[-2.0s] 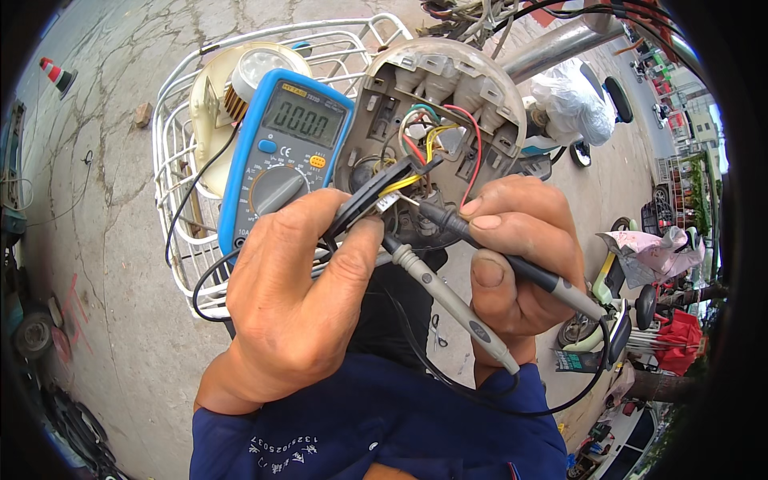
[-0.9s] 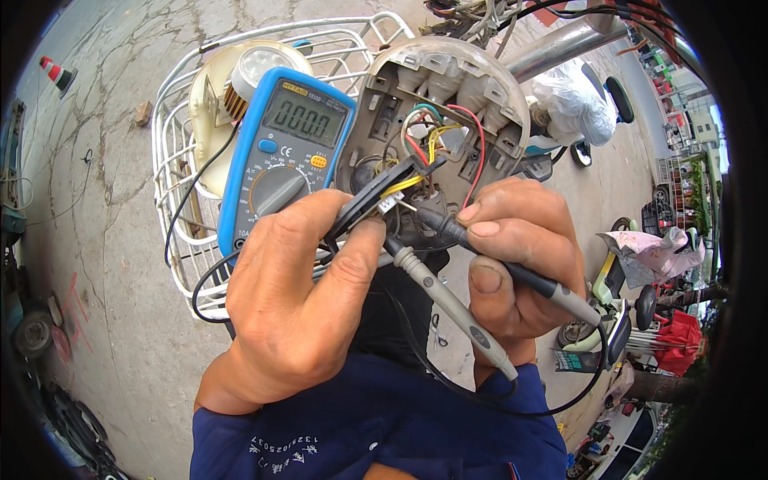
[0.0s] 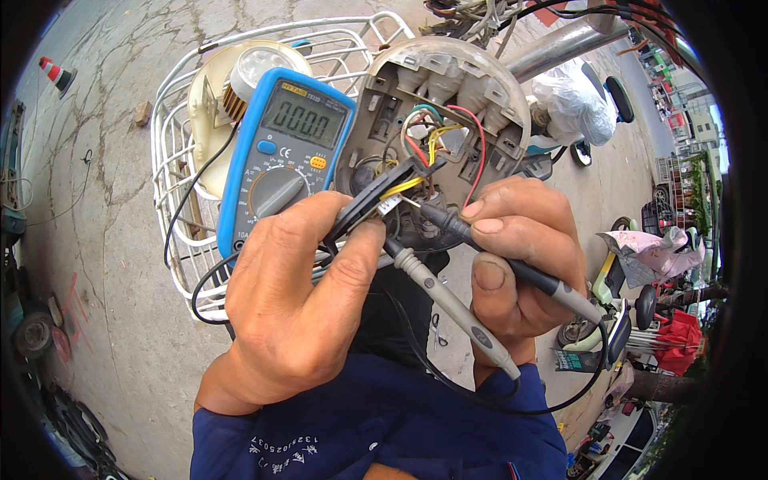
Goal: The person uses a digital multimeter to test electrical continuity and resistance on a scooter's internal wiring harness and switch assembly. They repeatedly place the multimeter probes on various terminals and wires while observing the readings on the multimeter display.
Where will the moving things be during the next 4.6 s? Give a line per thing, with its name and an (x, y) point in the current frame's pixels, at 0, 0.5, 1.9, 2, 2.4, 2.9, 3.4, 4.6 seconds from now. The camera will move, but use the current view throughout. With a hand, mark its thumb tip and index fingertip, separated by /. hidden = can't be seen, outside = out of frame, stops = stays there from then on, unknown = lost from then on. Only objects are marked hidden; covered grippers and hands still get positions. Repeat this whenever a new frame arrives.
gray multimeter probe: (452, 305) hidden (444, 284) (441, 289) (441, 314) (424, 312) (416, 320) (421, 319)
black multimeter probe: (514, 263) hidden (508, 291) (504, 300) (501, 321) (510, 305) (493, 301) (477, 269)

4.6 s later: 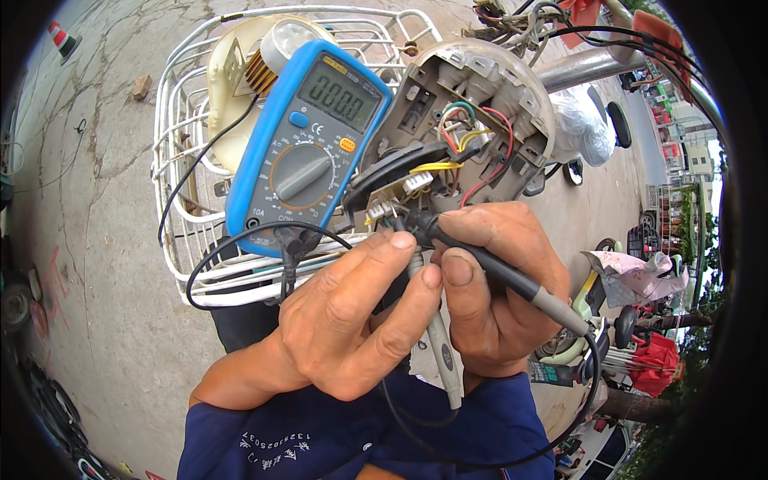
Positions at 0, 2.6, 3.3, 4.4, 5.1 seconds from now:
gray multimeter probe: (432, 318) hidden (430, 317) (405, 319) (330, 312)
black multimeter probe: (498, 269) (496, 269) (497, 271) (542, 304) (524, 343)
right hand: (434, 251)/(461, 218) (434, 257)/(459, 220) (434, 257)/(460, 220) (510, 310)/(523, 264) (498, 339)/(512, 306)

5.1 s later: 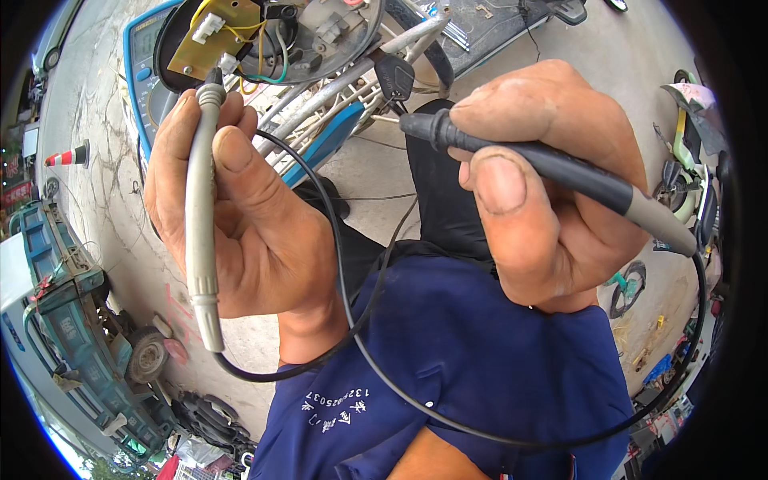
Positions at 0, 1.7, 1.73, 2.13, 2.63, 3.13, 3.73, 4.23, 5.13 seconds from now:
gray multimeter probe: (200, 204) (335, 188) (336, 192) (323, 201) (354, 159) (348, 155) (358, 151) stops
black multimeter probe: (552, 166) (319, 22) (319, 21) outside outside (243, 6) (202, 23) (226, 35) (218, 42)
left hand: (215, 123)/(187, 101) (327, 135)/(294, 111) (327, 137)/(295, 115) (325, 144)/(293, 121) (343, 131)/(329, 88) (330, 125)/(329, 85) (348, 125)/(338, 88) (351, 131)/(337, 91) (349, 132)/(333, 85)
right hand: (492, 167)/(487, 97) (287, 89)/outside (288, 90)/outside (283, 78)/outside (283, 42)/outside (200, 90)/(273, 15) (189, 98)/(245, 30) (213, 113)/(258, 36) (222, 96)/(233, 36)

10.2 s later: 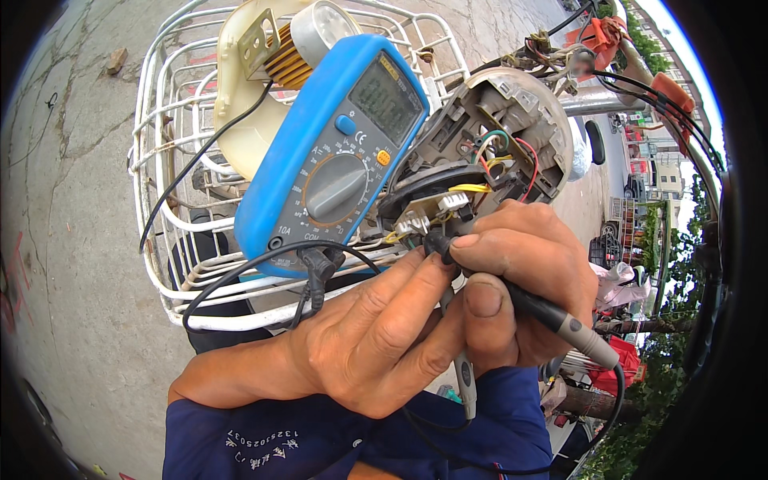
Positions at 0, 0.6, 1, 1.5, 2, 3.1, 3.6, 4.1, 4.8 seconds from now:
right hand: (456, 301)/(476, 243) (454, 308)/(472, 245) (455, 312)/(474, 246) (454, 315)/(472, 245) (455, 312)/(467, 242) (455, 313)/(469, 243) (468, 300)/(480, 241) (467, 306)/(479, 244) (473, 293)/(484, 239)

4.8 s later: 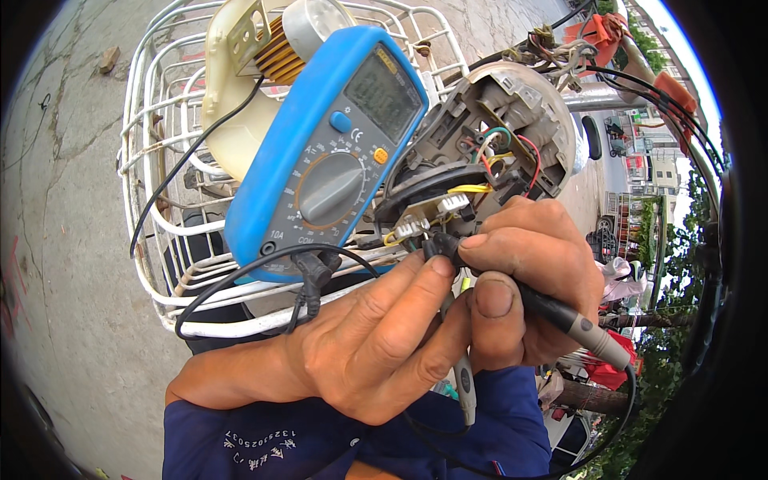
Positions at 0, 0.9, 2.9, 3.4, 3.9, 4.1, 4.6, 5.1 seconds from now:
gray multimeter probe: (456, 338) (455, 339) (440, 332) (439, 332) (437, 331) (437, 336) (405, 383) (386, 362)
black multimeter probe: (536, 302) (532, 306) hidden (542, 291) (539, 288) (566, 305) (465, 374) (404, 384)
left hand: (439, 316)/(456, 295) (440, 317)/(457, 294) (414, 299)/(453, 289) (416, 299)/(453, 289) (413, 299)/(451, 287) (417, 295)/(454, 281) (388, 348)/(433, 356) (370, 363)/(407, 356)

